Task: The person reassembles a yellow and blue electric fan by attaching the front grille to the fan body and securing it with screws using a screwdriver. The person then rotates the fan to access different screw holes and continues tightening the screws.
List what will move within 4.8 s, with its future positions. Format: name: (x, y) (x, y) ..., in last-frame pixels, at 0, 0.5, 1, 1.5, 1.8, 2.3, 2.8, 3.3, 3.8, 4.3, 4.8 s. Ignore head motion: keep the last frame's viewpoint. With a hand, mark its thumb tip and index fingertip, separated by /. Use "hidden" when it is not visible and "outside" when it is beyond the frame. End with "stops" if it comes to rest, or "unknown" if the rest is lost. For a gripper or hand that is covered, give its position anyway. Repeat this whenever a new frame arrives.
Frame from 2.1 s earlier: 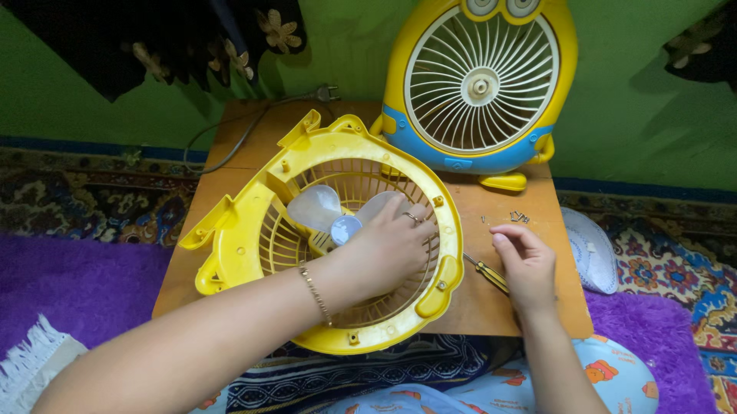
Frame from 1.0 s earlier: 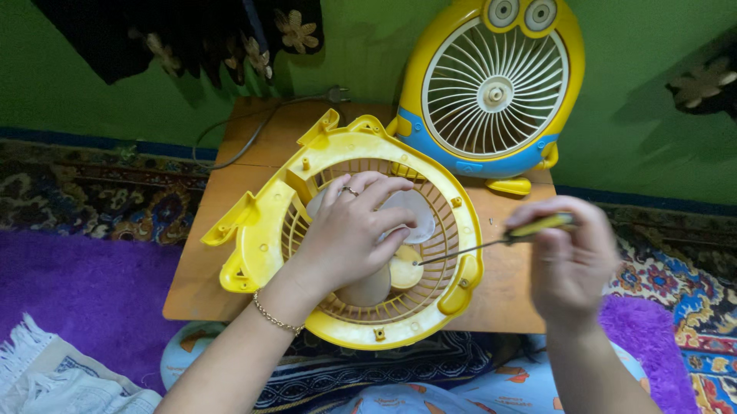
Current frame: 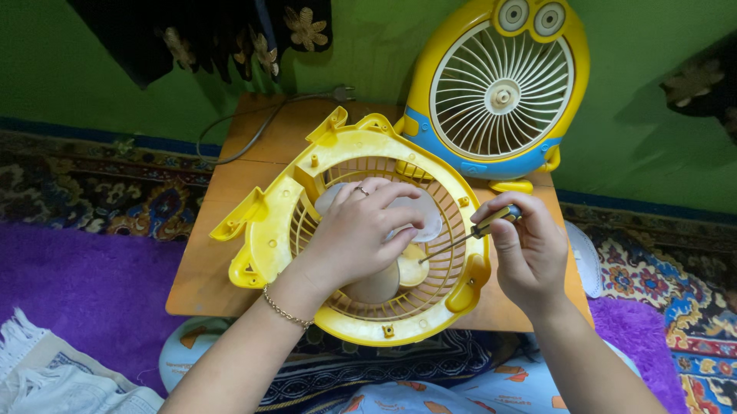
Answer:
yellow and black screwdriver: (474, 232) (470, 228) (448, 223) (454, 213) (446, 218) (465, 212) (453, 222) (466, 214) (471, 217) (473, 219) (474, 223)
left hand: (411, 236)/(418, 227) (455, 249)/(453, 215) (450, 242)/(458, 221) (451, 229)/(454, 209) (444, 236)/(444, 219) (463, 241)/(453, 217) (458, 231)/(444, 197) (467, 254)/(460, 212) (467, 241)/(459, 215) (462, 251)/(462, 208) (468, 242)/(454, 206)
right hand: (493, 221)/(494, 202) (439, 217)/(460, 214) (457, 227)/(452, 200) (439, 223)/(443, 195) (456, 216)/(443, 190) (443, 211)/(481, 212) (466, 226)/(453, 200) (452, 223)/(471, 212) (448, 223)/(467, 207) (458, 229)/(491, 226) (466, 236)/(471, 201)

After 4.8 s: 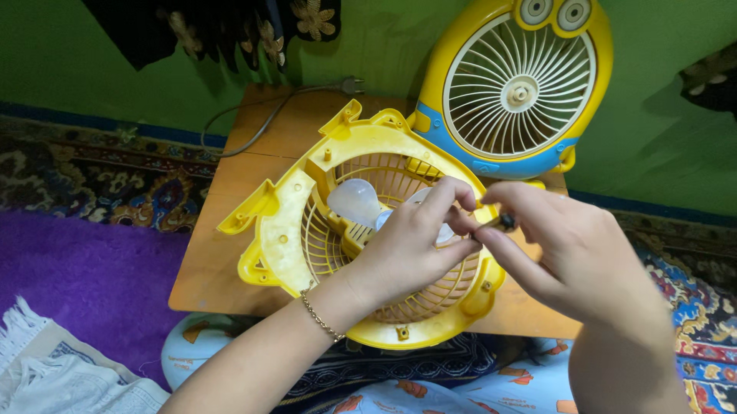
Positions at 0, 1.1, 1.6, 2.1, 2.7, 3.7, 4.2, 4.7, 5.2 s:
yellow and black screwdriver: (489, 225) (482, 230) (475, 227) (480, 225) (473, 229) (480, 230) (473, 236) (495, 222) (491, 229)
left hand: (481, 245)/(468, 207) (482, 242)/(472, 210) (477, 246)/(474, 208) (487, 248)/(477, 217) (475, 238)/(470, 210) (482, 255)/(475, 228) (480, 257)/(482, 240) (483, 246)/(488, 213) (487, 248)/(485, 228)
right hand: (481, 238)/(487, 203) (492, 247)/(496, 206) (489, 231)/(499, 212) (474, 228)/(509, 224) (498, 240)/(485, 207) (458, 239)/(495, 225) (488, 249)/(483, 230) (474, 229)/(512, 224) (477, 245)/(496, 230)

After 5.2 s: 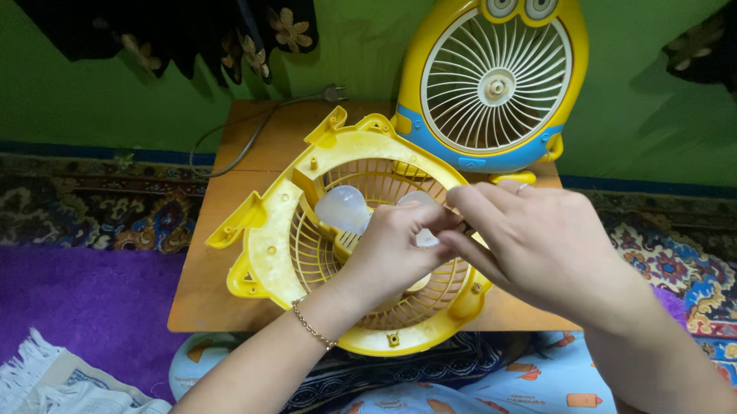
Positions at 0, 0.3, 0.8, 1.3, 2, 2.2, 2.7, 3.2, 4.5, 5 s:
yellow and black screwdriver: (463, 227) (457, 234) (465, 218) (452, 227) (457, 239) (456, 239) (451, 220) (664, 182) (552, 265) (550, 266)
left hand: (463, 245)/(460, 226) (466, 250)/(469, 233) (460, 239)/(473, 232) (467, 254)/(463, 243) (465, 268)/(462, 248) (462, 268)/(456, 260) (455, 254)/(460, 241) (452, 243)/(461, 225) (493, 208)/(495, 209) (544, 189)/(548, 185)
right hand: (448, 244)/(465, 227) (475, 250)/(458, 230) (456, 235)/(489, 223) (446, 241)/(469, 222) (448, 257)/(475, 236) (444, 249)/(475, 234) (439, 227)/(474, 224) outside/(733, 169) (585, 252)/(578, 248) (581, 255)/(576, 251)

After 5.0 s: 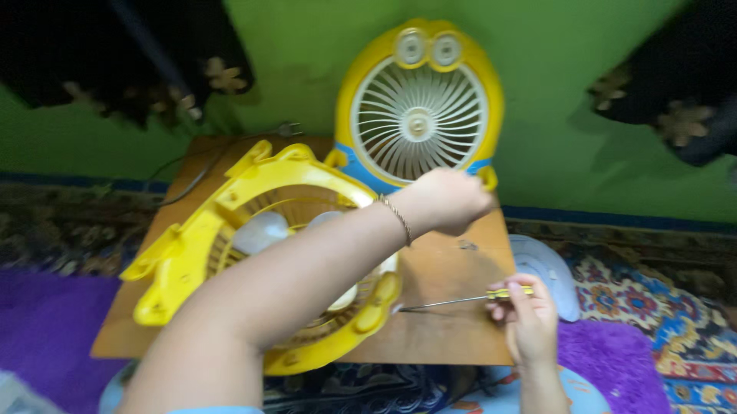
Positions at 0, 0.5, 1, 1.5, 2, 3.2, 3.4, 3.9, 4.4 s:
yellow and black screwdriver: (486, 297) (493, 299) (487, 300) (486, 301) (485, 301) (477, 298) (476, 299) (508, 298) (373, 259)
left hand: (461, 220)/(466, 216) (332, 282)/(339, 281) (343, 280)/(345, 279) (345, 286)/(357, 266) (343, 292)/(358, 270) (347, 281)/(354, 265) (344, 283)/(349, 269) (345, 287)/(347, 277) (290, 283)/(296, 270)
right hand: (515, 285)/(511, 281) (517, 288)/(515, 286) (512, 288)/(508, 288) (509, 288)/(504, 289) (506, 289)/(503, 288) (500, 289)/(497, 288) (498, 290)/(495, 288) (537, 282)/(538, 278) (390, 247)/(400, 227)

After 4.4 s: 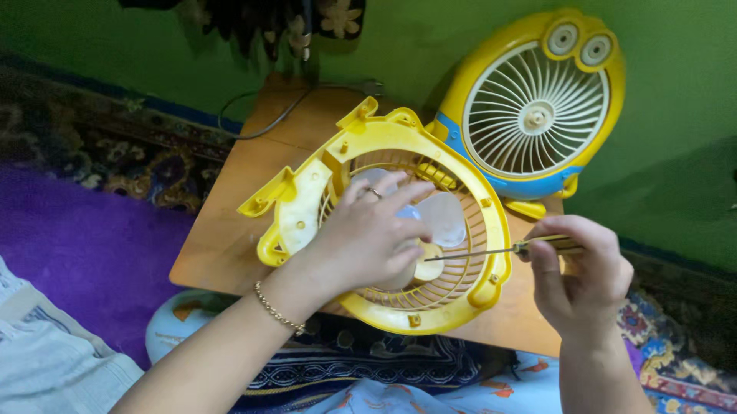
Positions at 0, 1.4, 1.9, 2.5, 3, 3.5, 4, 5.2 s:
yellow and black screwdriver: (516, 248) (443, 244) (471, 236) (478, 236) (481, 237) (487, 237) (486, 236) (445, 209)
left hand: (416, 254)/(421, 243) (414, 242)/(430, 234) (457, 252)/(462, 225) (460, 245)/(462, 228) (458, 246)/(459, 234) (457, 248)/(459, 233) (456, 247)/(458, 235) (451, 244)/(441, 222)
right hand: (540, 240)/(560, 223) (452, 255)/(453, 237) (459, 239)/(469, 218) (476, 235)/(485, 220) (479, 232)/(491, 221) (483, 235)/(496, 224) (483, 234)/(497, 222) (430, 219)/(467, 217)

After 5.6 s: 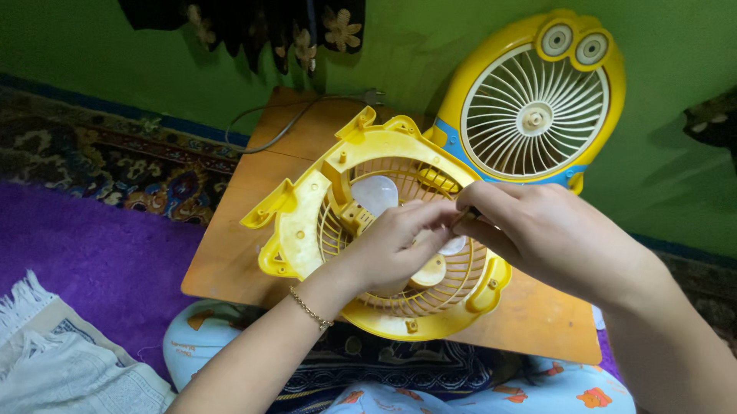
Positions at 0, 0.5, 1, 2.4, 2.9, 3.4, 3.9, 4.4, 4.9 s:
yellow and black screwdriver: (463, 216) (458, 221) hidden (469, 221) (462, 231) (465, 230) (458, 232) (455, 238) (462, 233)
left hand: (455, 239)/(464, 213) (461, 233)/(447, 207) (466, 239)/(457, 208) (464, 243)/(454, 193) (463, 248)/(462, 197) (467, 243)/(455, 195) (468, 253)/(457, 193) (465, 248)/(461, 212) (461, 246)/(468, 234)
right hand: (457, 232)/(466, 211) (465, 240)/(465, 212) (445, 229)/(466, 211) (451, 228)/(470, 210) (464, 234)/(482, 217) (466, 244)/(466, 212) (462, 236)/(470, 213) (459, 231)/(483, 217) (475, 249)/(475, 232)

